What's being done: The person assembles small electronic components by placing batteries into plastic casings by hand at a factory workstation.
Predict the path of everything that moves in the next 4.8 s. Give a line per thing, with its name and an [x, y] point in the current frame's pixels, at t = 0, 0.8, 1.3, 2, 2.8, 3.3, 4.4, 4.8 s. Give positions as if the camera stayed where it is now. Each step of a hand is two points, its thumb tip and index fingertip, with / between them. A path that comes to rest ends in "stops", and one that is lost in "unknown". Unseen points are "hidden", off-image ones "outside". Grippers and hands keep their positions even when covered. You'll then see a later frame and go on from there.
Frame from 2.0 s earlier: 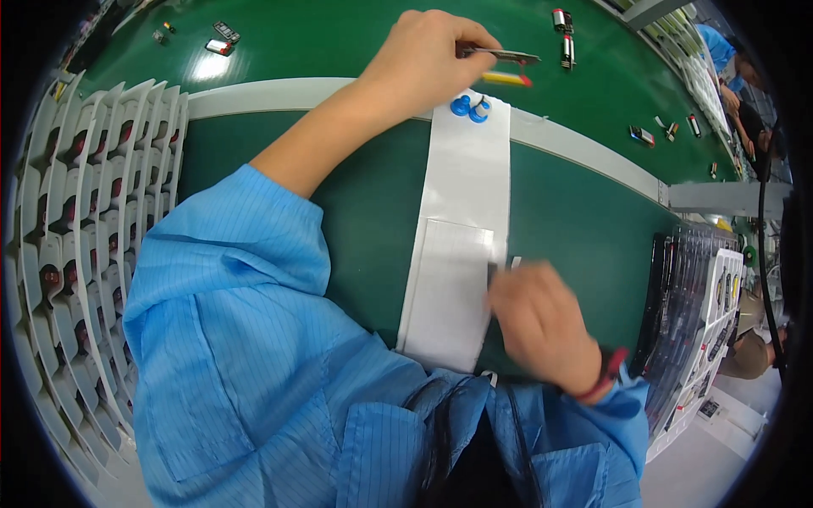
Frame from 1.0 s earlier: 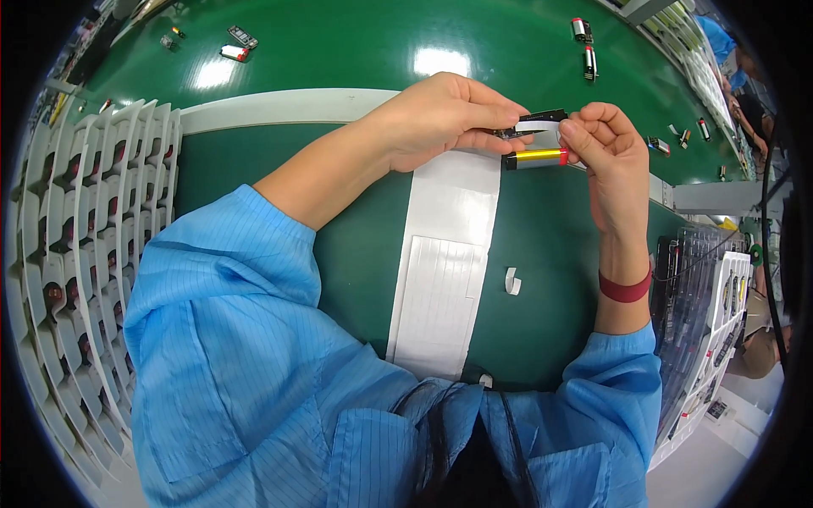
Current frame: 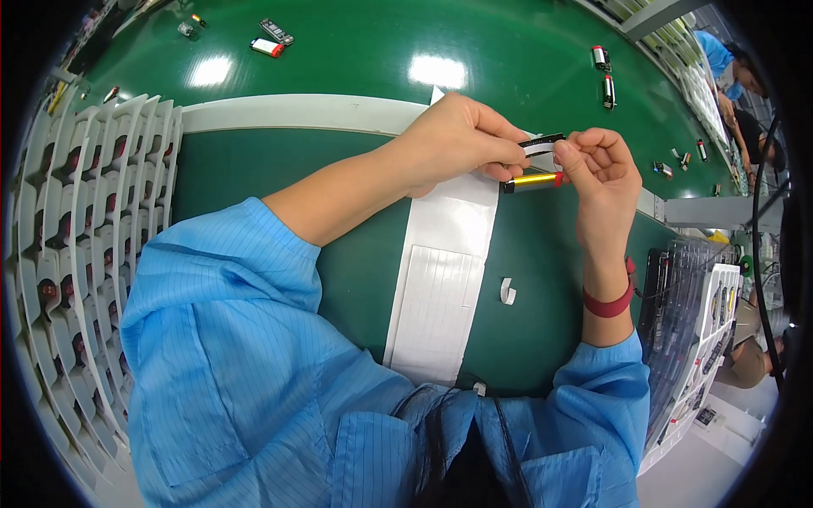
black circuit board with wired battery: [535, 161] [539, 178] [536, 183] [531, 191] [529, 134] [543, 139] [540, 163] [544, 168]
left hand: [524, 153]/[528, 147] [540, 159]/[547, 169] [545, 168]/[547, 179] [540, 173]/[541, 188] [524, 125]/[543, 129] [529, 132]/[549, 129] [527, 169]/[542, 149] [534, 178]/[546, 157]
right hand: [563, 144]/[577, 137] [559, 148]/[573, 130] [554, 152]/[567, 141] [557, 160]/[567, 143] [566, 141]/[559, 110] [573, 142]/[573, 109] [556, 148]/[578, 131] [554, 148]/[577, 135]

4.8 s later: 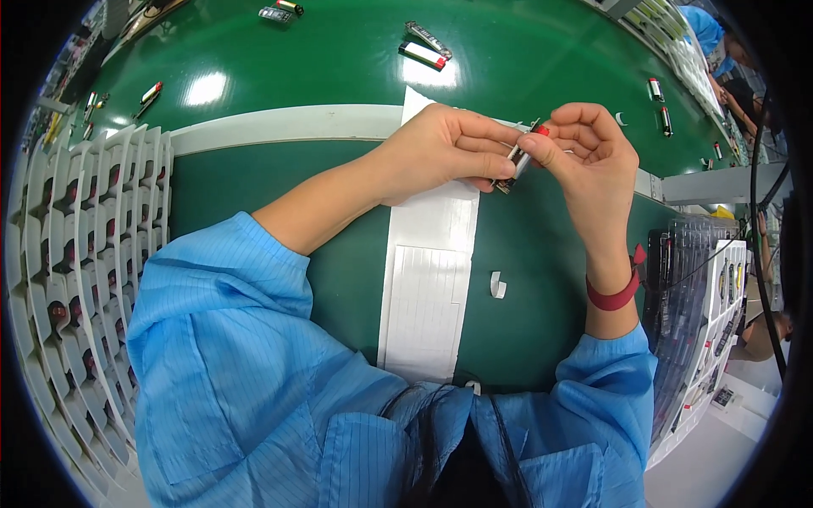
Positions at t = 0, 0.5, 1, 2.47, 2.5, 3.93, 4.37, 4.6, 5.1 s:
black circuit board with wired battery: [521, 155] [521, 156] [519, 146] [516, 141] [517, 141] [606, 132] stops
black circuit board with wired battery: [426, 47] [426, 47] [426, 47] [426, 47] [426, 47] [518, 100] [517, 180] [509, 172] [512, 162]
white adhesive tape strip: hidden hidden hidden hidden hidden hidden hidden [446, 323] [513, 150]
left hand: [511, 166]/[524, 144] [513, 165]/[529, 146] [511, 194]/[534, 183] [525, 168]/[507, 187] [524, 167]/[506, 188] [494, 93]/[501, 87] [505, 158]/[511, 154] [498, 149]/[507, 151] [493, 133]/[508, 146]
right hand: [528, 133]/[552, 117] [527, 133]/[553, 122] [541, 125]/[549, 111] [545, 127]/[524, 111] [547, 125]/[524, 112] [471, 257]/[464, 235] [457, 256]/[459, 236] [481, 359]/[474, 353] [543, 149]/[555, 138]

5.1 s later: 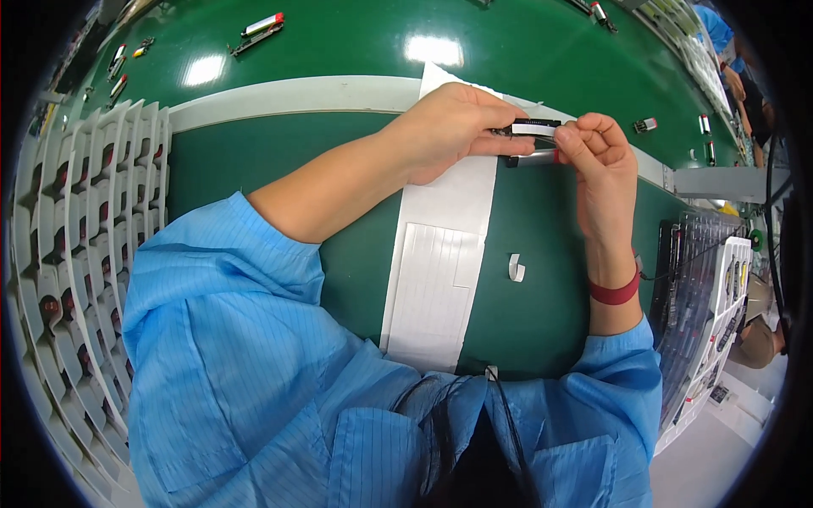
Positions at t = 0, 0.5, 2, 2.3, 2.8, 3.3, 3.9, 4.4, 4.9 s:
black circuit board with wired battery: [533, 140] [536, 136] [548, 150] [543, 145] [543, 148] [550, 160] [553, 121] [563, 89] [560, 115]
white adhesive tape strip: [533, 128] [532, 127] [552, 130] [546, 125] [548, 130] [551, 145] [544, 115] hidden hidden
left hand: [514, 110]/[527, 125] [515, 114]/[525, 122] [549, 142]/[554, 152] [548, 137]/[550, 152] [548, 146]/[549, 153] [548, 162]/[546, 168] [540, 113]/[551, 127] [530, 93]/[553, 99] [524, 106]/[541, 105]
right hand: [564, 130]/[575, 119] [557, 131]/[573, 122] [565, 130]/[580, 109] [560, 127]/[573, 129] [563, 130]/[577, 102] [567, 141]/[579, 115] [566, 106]/[580, 89] [587, 100]/[588, 63] [574, 123]/[562, 82]

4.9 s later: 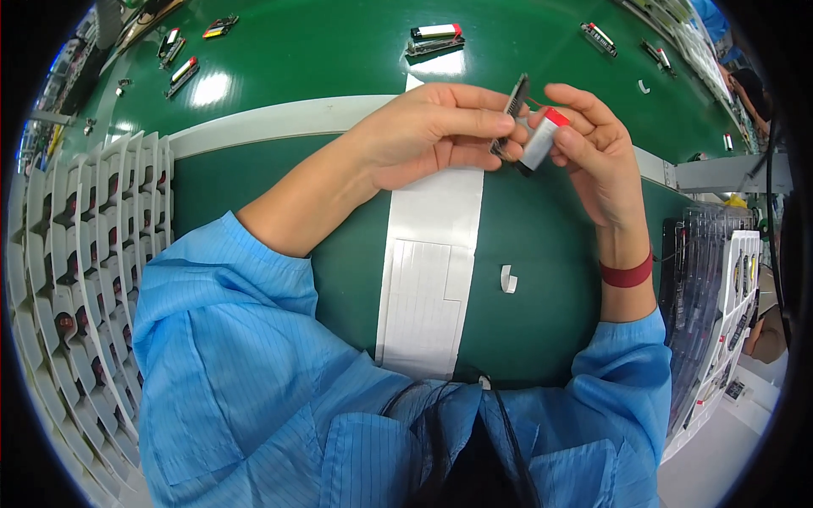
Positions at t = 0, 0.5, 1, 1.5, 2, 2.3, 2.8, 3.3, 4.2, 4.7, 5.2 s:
black circuit board with wired battery: [528, 127] [558, 129] [524, 131] [503, 125] [607, 90] [635, 96] stops
black circuit board with wired battery: [436, 39] [436, 39] [436, 39] [436, 39] [528, 53] [536, 55] [468, 55] [445, 50] [525, 117] [517, 116] [517, 119]
white adhesive tape strip: hidden hidden hidden hidden hidden hidden hidden hidden [534, 87] [524, 106] [525, 109]
left hand: [505, 116]/[525, 113] [524, 147]/[533, 122] [527, 152]/[534, 123] [530, 166]/[537, 146] [515, 66]/[496, 55] [505, 48]/[502, 38] [431, 49]/[432, 38] [421, 51]/[432, 38] [502, 89]/[510, 93] [494, 87]/[512, 100] [503, 99]/[518, 106]
right hand: [559, 129]/[546, 87] [545, 118]/[560, 96] [542, 122]/[561, 103] [551, 123]/[556, 96] [623, 86]/[631, 83] [621, 98]/[628, 92] [461, 285]/[447, 253] [461, 273]/[445, 247] [573, 95]/[581, 73] [559, 105]/[570, 89] [557, 108]/[565, 91]

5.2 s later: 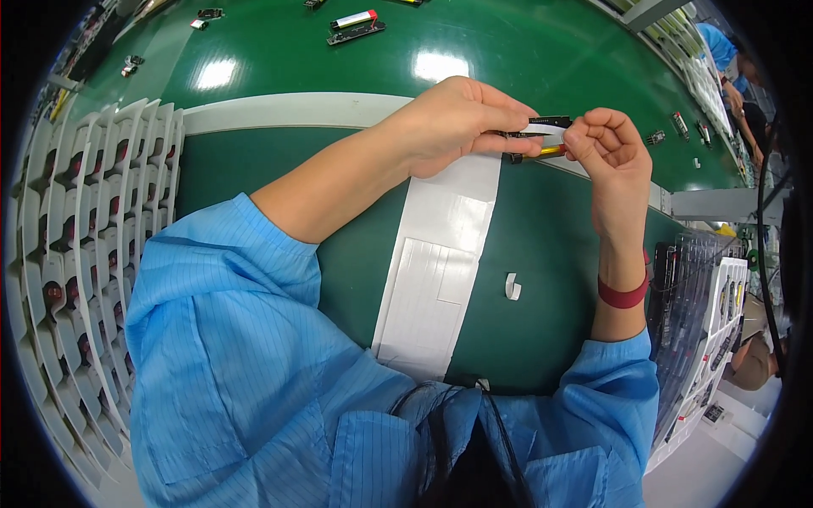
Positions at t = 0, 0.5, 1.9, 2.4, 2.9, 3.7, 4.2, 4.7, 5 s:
black circuit board with wired battery: [537, 137] [542, 138] [556, 148] [560, 153] [571, 139] [582, 148] [568, 147] [565, 151] [561, 152]
white adhesive tape strip: [544, 128] [543, 132] [560, 128] [558, 146] hidden hidden hidden hidden hidden
left hand: [526, 116]/[537, 125] [532, 127]/[540, 128] [566, 138]/[565, 150] [561, 136]/[570, 156] [550, 131]/[568, 140] [552, 154]/[568, 139] [550, 153]/[552, 131] [552, 162]/[554, 139] [552, 182]/[556, 151]
right hand: [574, 131]/[583, 116] [583, 123]/[599, 112] [574, 131]/[593, 118] [579, 135]/[601, 140] [594, 123]/[588, 99] [601, 153]/[594, 108] [579, 132]/[587, 106] [571, 132]/[583, 111] [563, 137]/[580, 110]

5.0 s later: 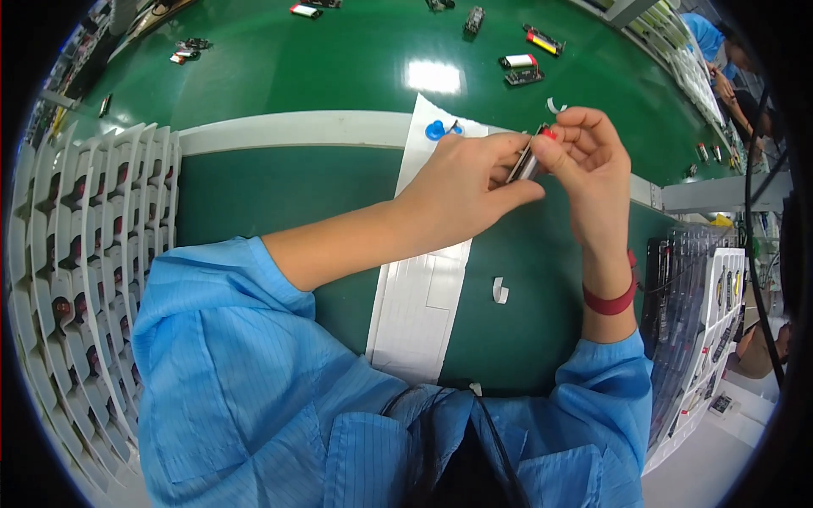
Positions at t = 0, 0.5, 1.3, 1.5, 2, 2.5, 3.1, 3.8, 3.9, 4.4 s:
black circuit board with wired battery: [530, 156] [601, 120] [642, 155] stops
black circuit board with wired battery: [521, 70] [521, 70] [521, 70] [444, 66] [472, 69] [517, 132] [512, 140] [525, 141] [524, 148] [521, 159]
white adhesive tape strip: hidden hidden hidden hidden hidden [535, 120] [525, 132] [526, 136] [530, 145] [524, 143]
left hand: [531, 185]/[535, 154] [542, 102]/[515, 95] [406, 61]/[409, 53] [434, 44]/[437, 41] [463, 60]/[466, 52] [501, 108]/[510, 113] [505, 119]/[514, 125] [509, 133]/[517, 133] [513, 143]/[520, 144] [517, 144]/[533, 153]
right hand: [539, 140]/[556, 111] [614, 119]/[623, 114] [467, 236]/[463, 219] [437, 286]/[429, 263] [440, 279]/[435, 258] [570, 124]/[578, 111] [553, 131]/[566, 121] [553, 124]/[572, 115] [555, 135]/[566, 120] [543, 141]/[552, 123]

